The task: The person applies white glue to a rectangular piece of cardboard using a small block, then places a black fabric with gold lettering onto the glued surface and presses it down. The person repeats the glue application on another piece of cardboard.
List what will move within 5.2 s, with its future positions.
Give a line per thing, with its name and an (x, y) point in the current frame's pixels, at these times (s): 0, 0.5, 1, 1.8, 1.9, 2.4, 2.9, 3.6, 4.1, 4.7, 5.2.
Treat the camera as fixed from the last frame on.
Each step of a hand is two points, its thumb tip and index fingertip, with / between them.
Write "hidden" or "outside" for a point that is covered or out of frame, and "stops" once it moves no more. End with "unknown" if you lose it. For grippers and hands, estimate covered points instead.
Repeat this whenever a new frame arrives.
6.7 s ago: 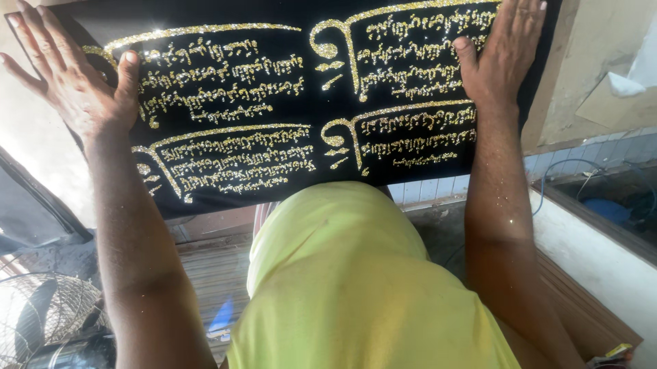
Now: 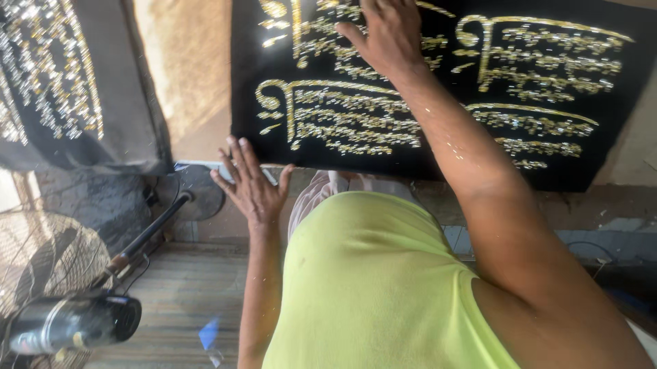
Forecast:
left hand: (289, 163)/(239, 141) (293, 160)/(241, 148) (484, 182)/(452, 136) (495, 191)/(488, 142) (505, 206)/(504, 158) (576, 204)/(579, 164) (576, 193)/(568, 154) (623, 213)/(606, 163) (617, 217)/(621, 177) (616, 220)/(631, 185) (576, 204)/(570, 162)
right hand: (356, 29)/outside (619, 58)/(648, 45) (604, 122)/(654, 100) (570, 213)/(623, 203) (578, 217)/(620, 205) (634, 179)/(646, 181) (611, 181)/(622, 180) outside unknown

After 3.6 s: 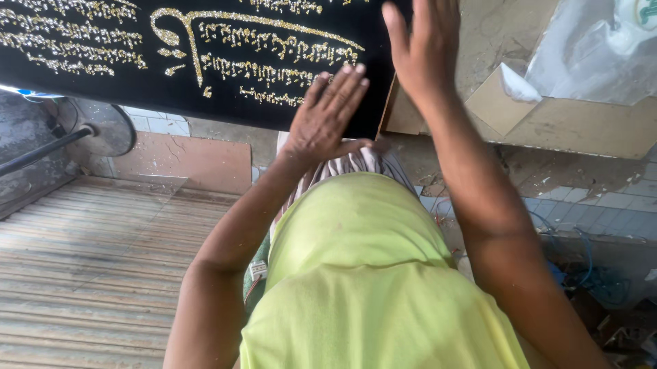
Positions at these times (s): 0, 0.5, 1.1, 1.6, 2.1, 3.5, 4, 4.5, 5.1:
left hand: (372, 143)/(360, 80) (382, 151)/(385, 102) (376, 153)/(368, 105) (300, 122)/(288, 67) (33, 49)/outside outside outside outside outside

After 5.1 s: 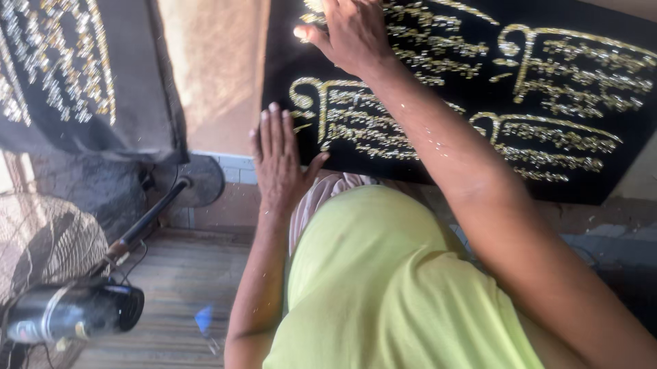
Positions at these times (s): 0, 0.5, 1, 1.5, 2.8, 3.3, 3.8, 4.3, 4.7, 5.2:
black fabric panel with gold lettering: (474, 94) (474, 94) (474, 94) (474, 94) (458, 105) (465, 106) (487, 72) outside outside outside
left hand: (330, 153)/(283, 110) (352, 144)/(307, 107) (479, 166)/(454, 116) (526, 186)/(502, 124) (390, 174)/(373, 174) (416, 174)/(410, 171) (461, 168)/(448, 162) outside outside outside
right hand: (305, 29)/outside (567, 48)/(619, 18) outside (633, 168)/outside (609, 217)/(607, 212) (653, 229)/(650, 224) outside (609, 140)/(604, 119) (552, 130)/(582, 108) (551, 116)/(577, 98)

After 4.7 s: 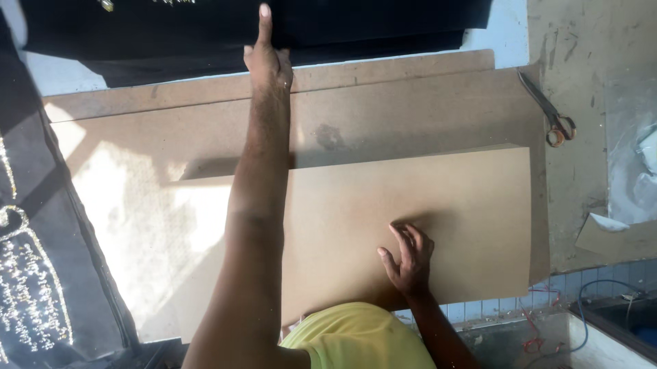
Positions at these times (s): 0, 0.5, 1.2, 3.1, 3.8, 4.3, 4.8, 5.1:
black fabric panel with gold lettering: (257, 10) (261, 13) (310, 2) (310, 2) hidden hidden hidden hidden
large rectangular brown cardboard sheet: (354, 238) (354, 238) (306, 214) (339, 219) stops
small square cardboard glue spreader: (602, 236) (602, 236) (602, 236) (566, 248) (457, 274) (453, 254) (266, 307) (267, 282)
left hand: (269, 16)/(258, 27) (273, 22)/(270, 31) (404, 152)/(377, 148) unknown
right hand: (380, 248)/(394, 225) (371, 238)/(386, 218) (522, 228)/(536, 225) (570, 251)/(548, 239) (460, 287)/(459, 276) (448, 273)/(453, 260) (290, 311)/(289, 305) (278, 295)/(277, 290)

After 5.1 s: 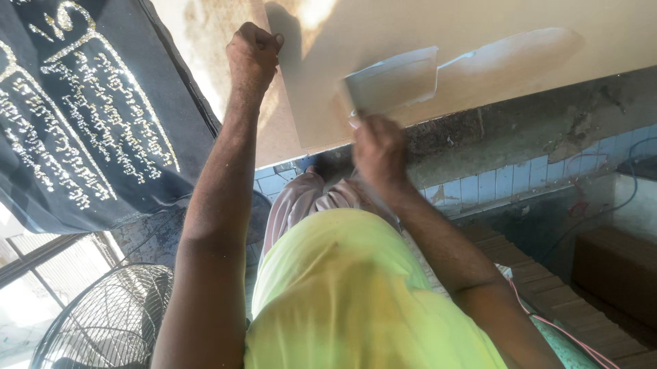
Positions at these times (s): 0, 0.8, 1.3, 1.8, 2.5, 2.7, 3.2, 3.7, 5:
large rectangular brown cardboard sheet: (431, 31) (431, 31) (431, 31) (447, 34) (413, 39) outside outside (384, 24) (384, 24)
small square cardboard glue spreader: (359, 97) (290, 141) (342, 125) (519, 111) (615, 81) (648, 62) (609, 80) (483, 107) (371, 102)
left hand: (278, 37)/(269, 44) (268, 38)/(258, 44) (278, 27)/(274, 34) (278, 50)/(269, 60) (198, 106)/(207, 127) (222, 161)/(229, 145) (420, 153)/(424, 158) (352, 93)/(350, 51) (335, 73)/(320, 27)
right hand: (364, 128)/(364, 121) (314, 148)/(315, 144) (356, 143)/(351, 134) (517, 131)/(517, 111) (611, 101)/(605, 78) (645, 86)/(643, 53) (604, 102)/(605, 73) (477, 134)/(476, 117) (378, 132)/(374, 121)

